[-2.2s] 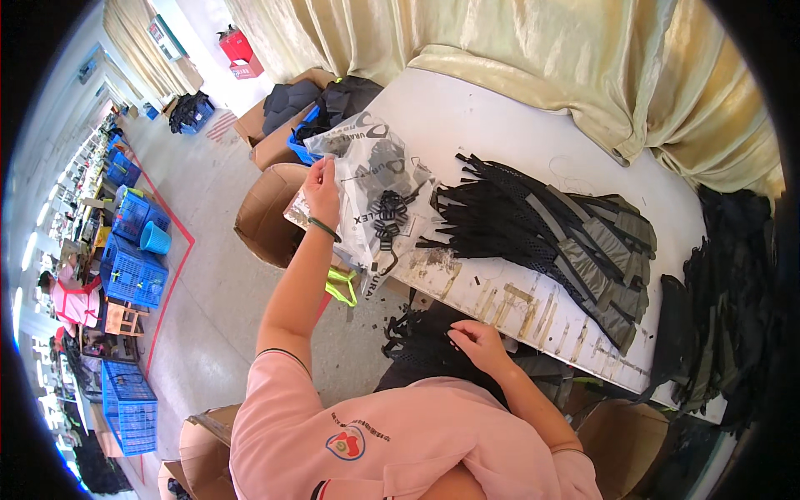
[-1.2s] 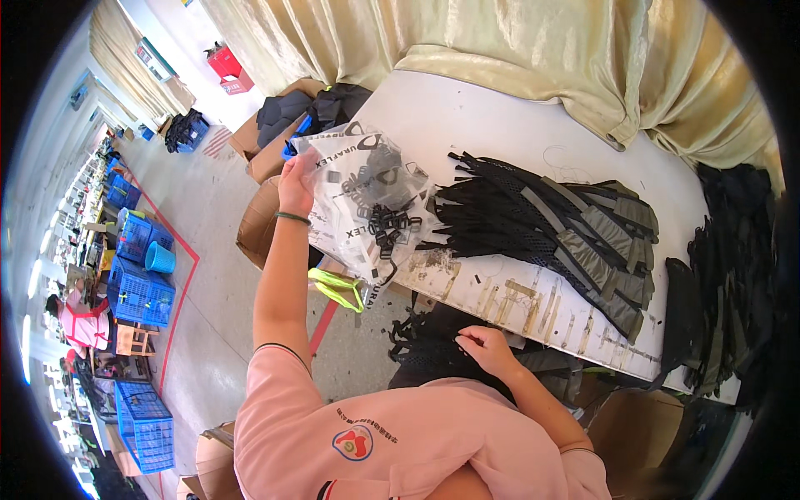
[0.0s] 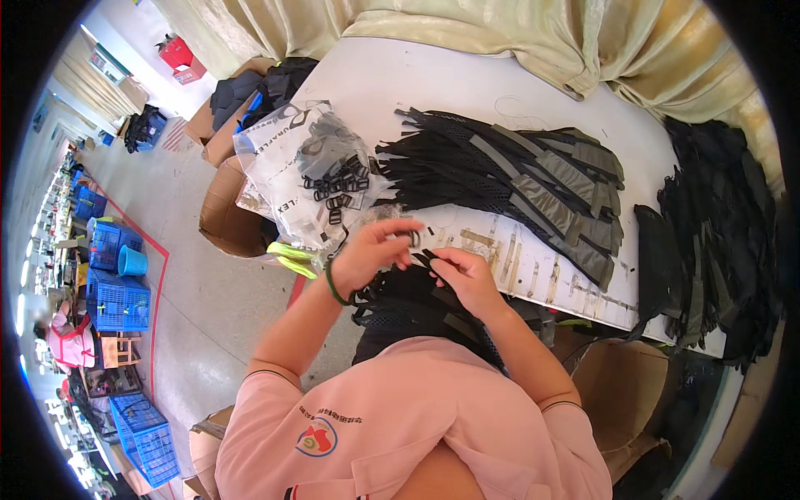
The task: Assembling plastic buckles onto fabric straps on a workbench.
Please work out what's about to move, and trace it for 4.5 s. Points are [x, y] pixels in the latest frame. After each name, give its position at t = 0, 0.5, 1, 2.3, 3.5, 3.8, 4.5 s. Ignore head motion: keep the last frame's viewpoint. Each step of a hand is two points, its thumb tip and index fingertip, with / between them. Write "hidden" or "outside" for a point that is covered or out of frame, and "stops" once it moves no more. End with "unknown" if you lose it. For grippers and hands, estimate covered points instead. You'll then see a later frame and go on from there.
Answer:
black and grey mesh strap: [481, 327] [493, 338] stops
black plastic buckle: [411, 237] [433, 258] [438, 264] [444, 272] stops
left hand: [407, 242]/[416, 228] [422, 250]/[431, 252] [430, 254]/[441, 260] [439, 264]/[449, 276] [443, 264]/[455, 277] [439, 266]/[453, 278] [444, 254]/[449, 264]
right hand: [437, 264]/[430, 261] [456, 275]/[450, 273] [454, 278]/[445, 274] [454, 281]/[453, 281] [456, 284]/[455, 281] [456, 282]/[456, 280] [456, 282]/[456, 270]

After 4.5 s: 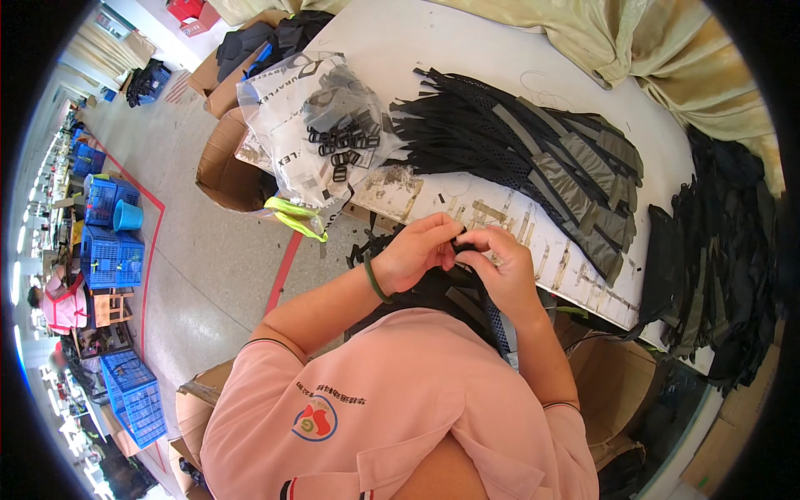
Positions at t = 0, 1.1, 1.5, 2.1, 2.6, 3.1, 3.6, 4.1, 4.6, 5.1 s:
black and grey mesh strap: hidden hidden hidden [519, 170] [487, 260] [480, 299] [479, 305] [485, 308] [491, 314] [492, 315]
black plastic buckle: [458, 242] [466, 254] [456, 267] hidden hidden hidden hidden hidden hidden hidden
black plastic buckle: [339, 172] [339, 172] [339, 172] [339, 172] [339, 172] [339, 172] [341, 169] [412, 206] [438, 233] [443, 243]
left hand: [456, 225]/[460, 236] [467, 275]/[469, 252] [453, 285]/[455, 276] [454, 236]/[458, 239] [459, 162]/[471, 171] [449, 255]/[448, 249] [350, 176]/[338, 164] [401, 191]/[407, 197] [432, 218]/[436, 225] [441, 224]/[442, 232]
right hand: [466, 256]/[468, 244] [477, 251]/[490, 245] [473, 243]/[470, 247] [553, 189]/[551, 174] [524, 350]/[521, 342] [447, 224]/[447, 216] [438, 230]/[431, 228] [443, 229]/[436, 225] [449, 247]/[447, 246] [452, 250]/[452, 238]

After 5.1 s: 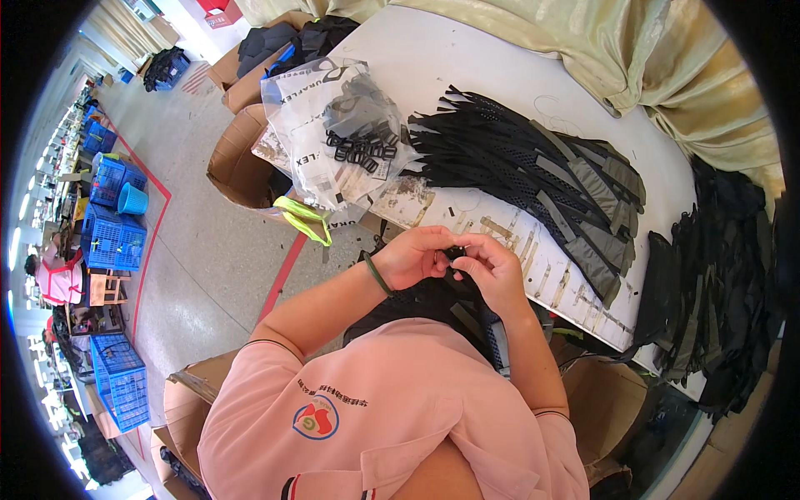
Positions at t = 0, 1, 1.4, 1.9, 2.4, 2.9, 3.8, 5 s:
black and grey mesh strap: hidden hidden hidden [522, 211] [480, 255] [473, 301] [478, 305] [487, 314]
black plastic buckle: [454, 254] [468, 259] [432, 267] hidden hidden hidden hidden hidden
black plastic buckle: hidden hidden hidden hidden hidden hidden [365, 159] [444, 240]
left hand: [451, 236]/[452, 244] [470, 271]/[472, 255] [432, 285]/[434, 266] [463, 225]/[472, 232] [447, 203]/[458, 209] [424, 202]/[438, 196] [368, 170]/[364, 157] [441, 227]/[450, 237]
right hand: [460, 261]/[460, 250] [483, 250]/[487, 244] [489, 240]/[490, 235] [542, 230]/[536, 211] [509, 288]/[504, 270] [434, 241]/[433, 236] [429, 237]/[425, 232] [453, 257]/[448, 253]

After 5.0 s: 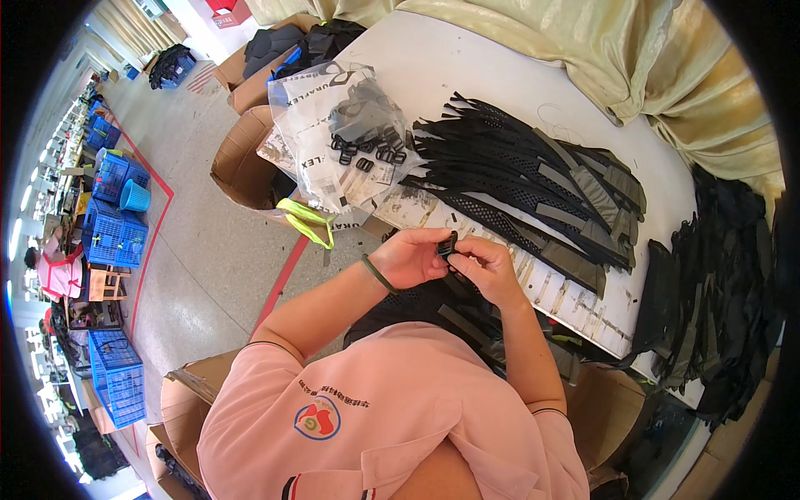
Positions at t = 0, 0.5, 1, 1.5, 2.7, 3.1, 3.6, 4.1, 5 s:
black and grey mesh strap: [515, 232] [515, 232] [515, 232] [515, 232] [507, 230] [473, 283] [479, 312] [490, 328] [493, 342]
black plastic buckle: [446, 245] [452, 243] [457, 242] [464, 248] hidden hidden hidden hidden hidden
black plastic buckle: hidden hidden hidden hidden hidden hidden hidden [367, 163] [443, 270]
left hand: [444, 231]/[453, 242] [446, 232]/[450, 239] [459, 234]/[452, 240] [464, 242]/[456, 238] [426, 259]/[429, 260] [453, 231]/[461, 238] [388, 193]/[384, 192] [378, 171]/[375, 168] [440, 261]/[447, 256]
right hand: [455, 262]/[450, 258] [460, 257]/[461, 253] [471, 249]/[470, 241] [463, 261]/[480, 254] [514, 244]/[518, 234] [509, 348]/[515, 336] [465, 249]/[461, 251] [462, 253]/[456, 253] [458, 276]/[452, 278]

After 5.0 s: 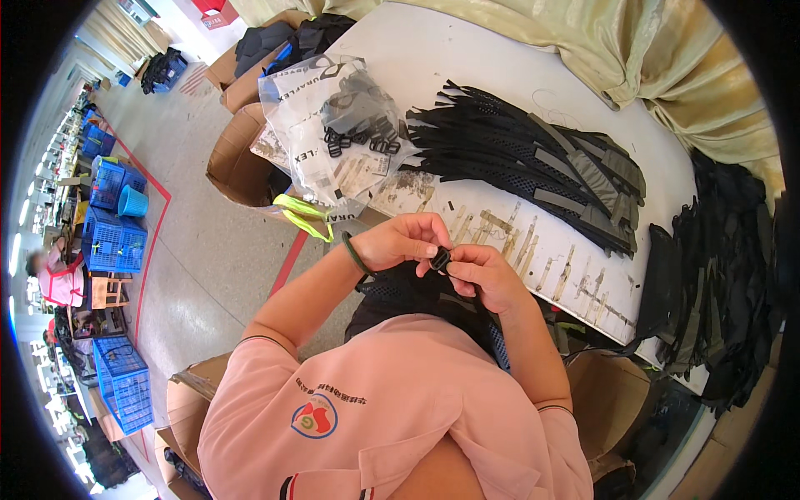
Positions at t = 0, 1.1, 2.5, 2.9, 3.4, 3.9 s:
black and grey mesh strap: [492, 331] [492, 330] [499, 310] [474, 294] [456, 316] [465, 314]
black plastic buckle: [440, 259] [457, 232] [453, 243] [428, 225] [375, 248] hidden
left hand: [437, 250]/[444, 245] [448, 226]/[452, 227] [453, 258]/[453, 239] [430, 237]/[426, 217] [383, 254]/[371, 247] [413, 248]/[409, 245]
right hand: [455, 264]/[450, 267] [462, 247]/[461, 241] [484, 229]/[479, 235] [472, 299]/[463, 295] [495, 344]/[505, 329] [582, 183]/[579, 162]

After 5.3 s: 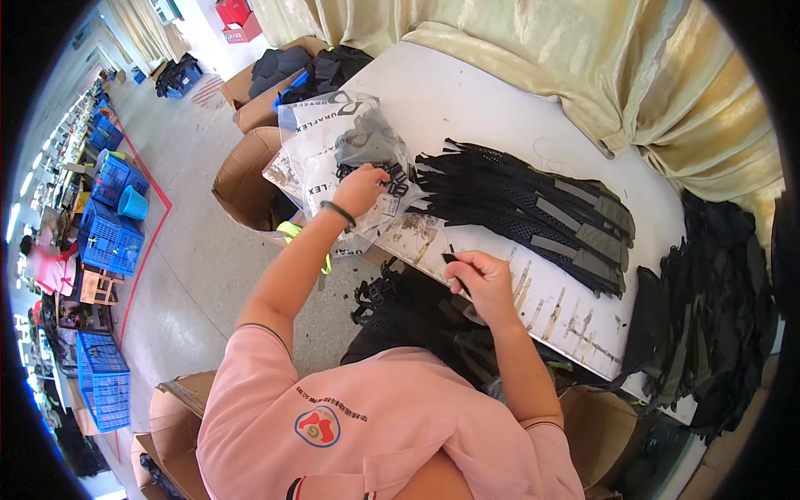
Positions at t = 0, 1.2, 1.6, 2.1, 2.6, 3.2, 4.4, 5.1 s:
black and grey mesh strap: [485, 331] [491, 347] [490, 349] [495, 353] [492, 354] [491, 357] hidden hidden
black plastic buckle: [385, 182] [454, 261] [464, 262] [458, 264] [466, 265] [472, 280] hidden hidden
left hand: [384, 189]/[386, 182] [444, 267]/[452, 254] [451, 273]/[461, 261] [449, 261]/[450, 251] [460, 262]/[458, 264] [468, 297]/[471, 280] [414, 286]/[410, 270] [475, 296]/[474, 295]
right hand: [455, 265]/[449, 264] [467, 272]/[458, 275] [472, 269]/[465, 268] [463, 281]/[463, 267] [466, 291]/[472, 283] [470, 286]/[488, 281] [569, 240]/[567, 222] [566, 238]/[562, 220]

